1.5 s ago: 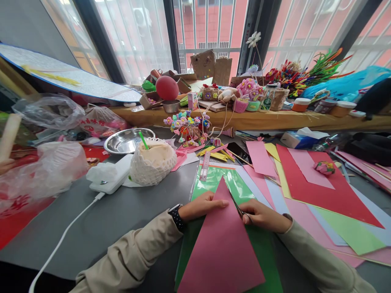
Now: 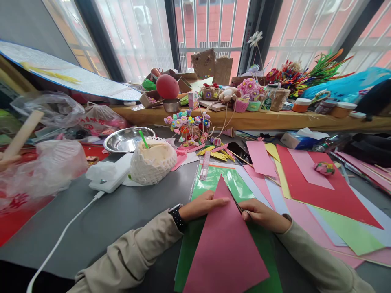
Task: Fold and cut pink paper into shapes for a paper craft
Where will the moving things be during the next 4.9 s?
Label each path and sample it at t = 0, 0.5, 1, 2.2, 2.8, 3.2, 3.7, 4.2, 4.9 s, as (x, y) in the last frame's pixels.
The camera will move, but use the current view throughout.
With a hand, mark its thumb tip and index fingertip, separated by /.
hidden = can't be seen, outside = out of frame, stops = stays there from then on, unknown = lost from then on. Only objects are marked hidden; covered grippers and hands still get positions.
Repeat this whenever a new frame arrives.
folded pink paper triangle: (224, 246) (225, 244) (227, 245) (228, 247) (224, 253) (221, 254) (225, 254) stops
left hand: (229, 200)/(231, 210) (228, 196)/(229, 212) (229, 198)/(230, 213) (230, 201)/(230, 216) (232, 206)/(228, 221) stops

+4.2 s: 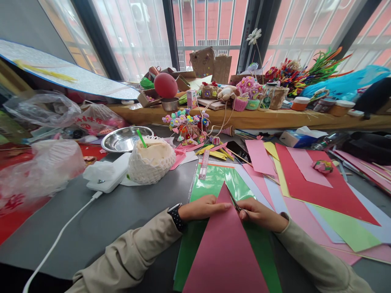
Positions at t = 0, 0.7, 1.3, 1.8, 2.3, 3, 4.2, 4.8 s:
small metal scissors: (237, 208) (237, 208) (236, 208) (236, 207) (236, 209) (237, 207) (235, 205) (237, 199)
right hand: (239, 213)/(242, 222) (238, 213)/(242, 222) (239, 214)/(242, 222) (237, 211)/(239, 221) (238, 217)/(242, 223) (239, 214)/(243, 220) (236, 211)/(241, 220) (236, 203)/(243, 216)

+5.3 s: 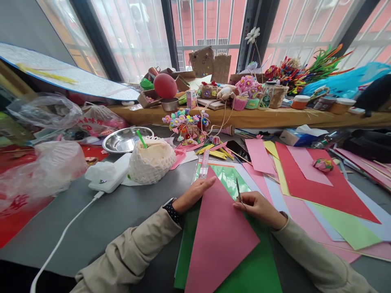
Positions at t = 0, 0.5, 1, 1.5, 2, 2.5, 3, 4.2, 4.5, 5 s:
folded pink paper triangle: (219, 233) (217, 208) (233, 185) (231, 176) (230, 180) (213, 173) (201, 169) stops
small metal scissors: (240, 198) (251, 181) (272, 172) (271, 172) (276, 172) (251, 181) (237, 196) stops
left hand: (218, 179)/(213, 196) (208, 171)/(222, 186) unknown
right hand: (234, 204)/(245, 210) (242, 189)/(248, 198) (260, 175)/(262, 185) (260, 175)/(262, 186) (262, 175)/(262, 182) (250, 186)/(237, 194) (236, 204)/(234, 212) (236, 208)/(237, 219) (237, 207)/(237, 218) (236, 204)/(238, 217)

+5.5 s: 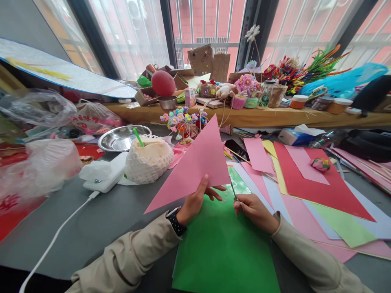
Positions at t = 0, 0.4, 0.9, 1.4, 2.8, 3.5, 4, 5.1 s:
folded pink paper triangle: (197, 169) (197, 169) (205, 171) (205, 172) (205, 172) (205, 173) (207, 174) (209, 174)
left hand: (210, 176)/(224, 190) (210, 176)/(223, 190) (212, 179)/(227, 195) (213, 179)/(227, 196) (214, 181)/(229, 198) (215, 182)/(229, 198) (216, 183)/(229, 198) (217, 184)/(232, 201)

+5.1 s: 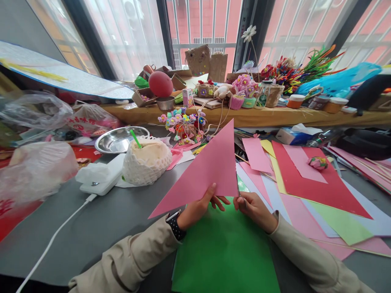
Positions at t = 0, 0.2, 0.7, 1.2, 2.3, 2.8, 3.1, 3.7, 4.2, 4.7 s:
left hand: (216, 185)/(231, 202) (216, 185)/(230, 203) (216, 185)/(230, 203) (216, 185)/(230, 203) (218, 186)/(231, 203) (219, 187)/(231, 205) (219, 187)/(232, 204) (219, 186)/(233, 204) (220, 189)/(233, 207) (222, 190)/(234, 207)

